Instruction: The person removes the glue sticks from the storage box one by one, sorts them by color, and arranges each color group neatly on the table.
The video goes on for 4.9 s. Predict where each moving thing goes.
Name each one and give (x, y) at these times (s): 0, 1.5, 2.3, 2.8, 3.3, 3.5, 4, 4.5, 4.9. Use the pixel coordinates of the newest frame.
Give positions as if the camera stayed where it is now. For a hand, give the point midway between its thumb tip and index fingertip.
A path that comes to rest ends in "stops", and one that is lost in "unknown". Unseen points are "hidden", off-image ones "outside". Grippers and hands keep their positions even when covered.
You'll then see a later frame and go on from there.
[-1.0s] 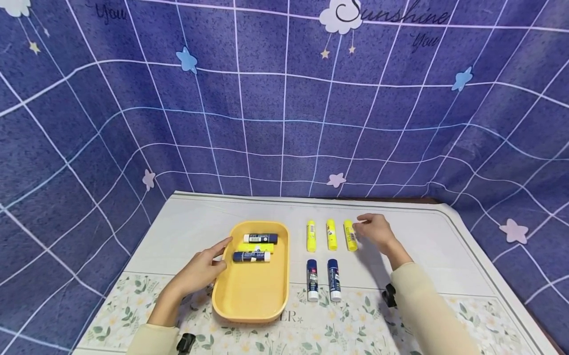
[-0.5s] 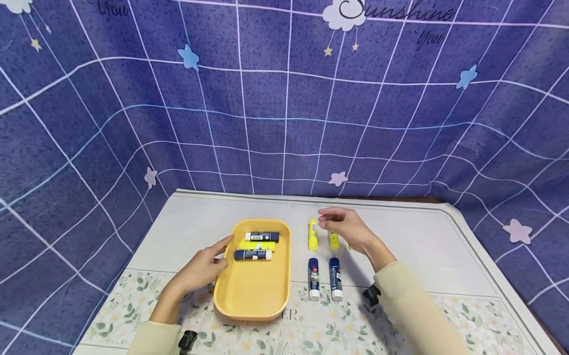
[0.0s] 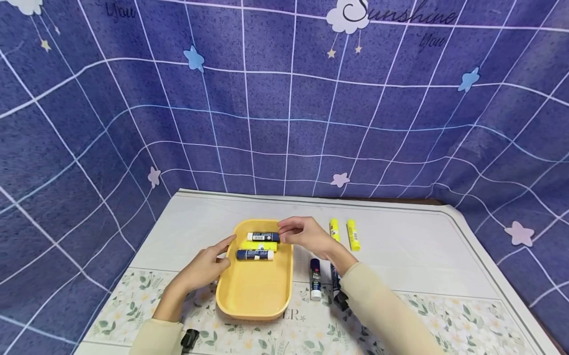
dark blue glue stick with white base: (255, 254) (251, 264) (253, 255) (277, 238) (315, 238) (332, 241) (354, 246) (363, 263) (363, 269)
right hand: (273, 233) (241, 261) (245, 251) (270, 233) (310, 234) (328, 237) (350, 242) (358, 258) (359, 263)

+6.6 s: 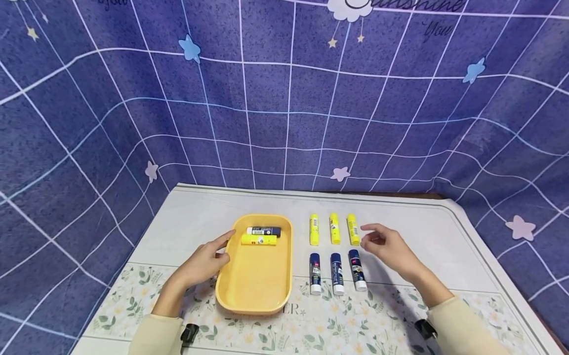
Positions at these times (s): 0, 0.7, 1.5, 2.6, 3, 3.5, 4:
yellow glue stick: (259, 240) (259, 240) (259, 240) (255, 242) (254, 246) (253, 250) (253, 243)
right hand: (355, 236) (305, 218) (258, 224) (247, 237) (247, 241) (244, 245) (245, 239)

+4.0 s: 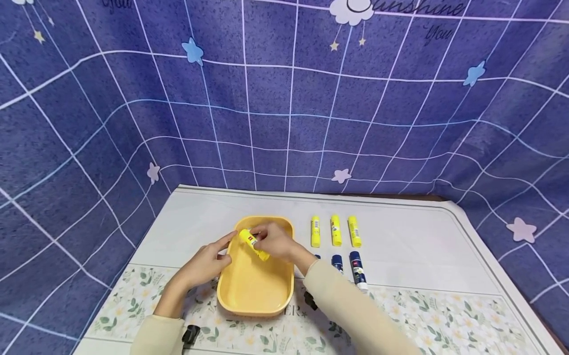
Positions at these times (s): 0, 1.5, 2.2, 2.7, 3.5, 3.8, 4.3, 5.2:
yellow glue stick: (254, 245) (347, 210) (370, 227) (368, 231) (362, 232) stops
right hand: (246, 240) (342, 205) (365, 223) (363, 227) (373, 213) (361, 204) (328, 203) (277, 213)

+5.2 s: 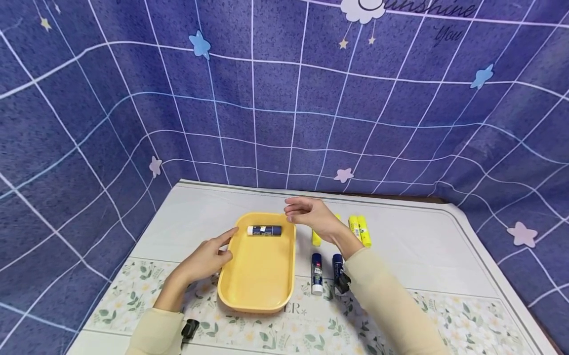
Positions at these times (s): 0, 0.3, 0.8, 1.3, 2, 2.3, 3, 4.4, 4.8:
dark blue glue stick with white base: (265, 231) (265, 231) (265, 231) (263, 230) (263, 231) (264, 235) (260, 238) (274, 230) (287, 223)
right hand: (280, 211) (270, 216) (260, 219) (255, 225) (253, 229) (254, 230) (251, 236) (265, 225) (278, 219)

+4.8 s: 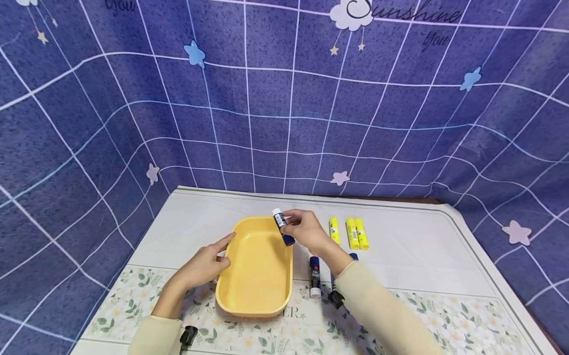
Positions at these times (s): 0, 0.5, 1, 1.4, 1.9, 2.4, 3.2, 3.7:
dark blue glue stick with white base: (284, 227) (304, 224) (328, 230) (349, 236) (363, 243) (374, 256) (378, 270) (377, 274)
right hand: (274, 223) (296, 220) (321, 224) (342, 231) (357, 239) (367, 252) (371, 264) (370, 267)

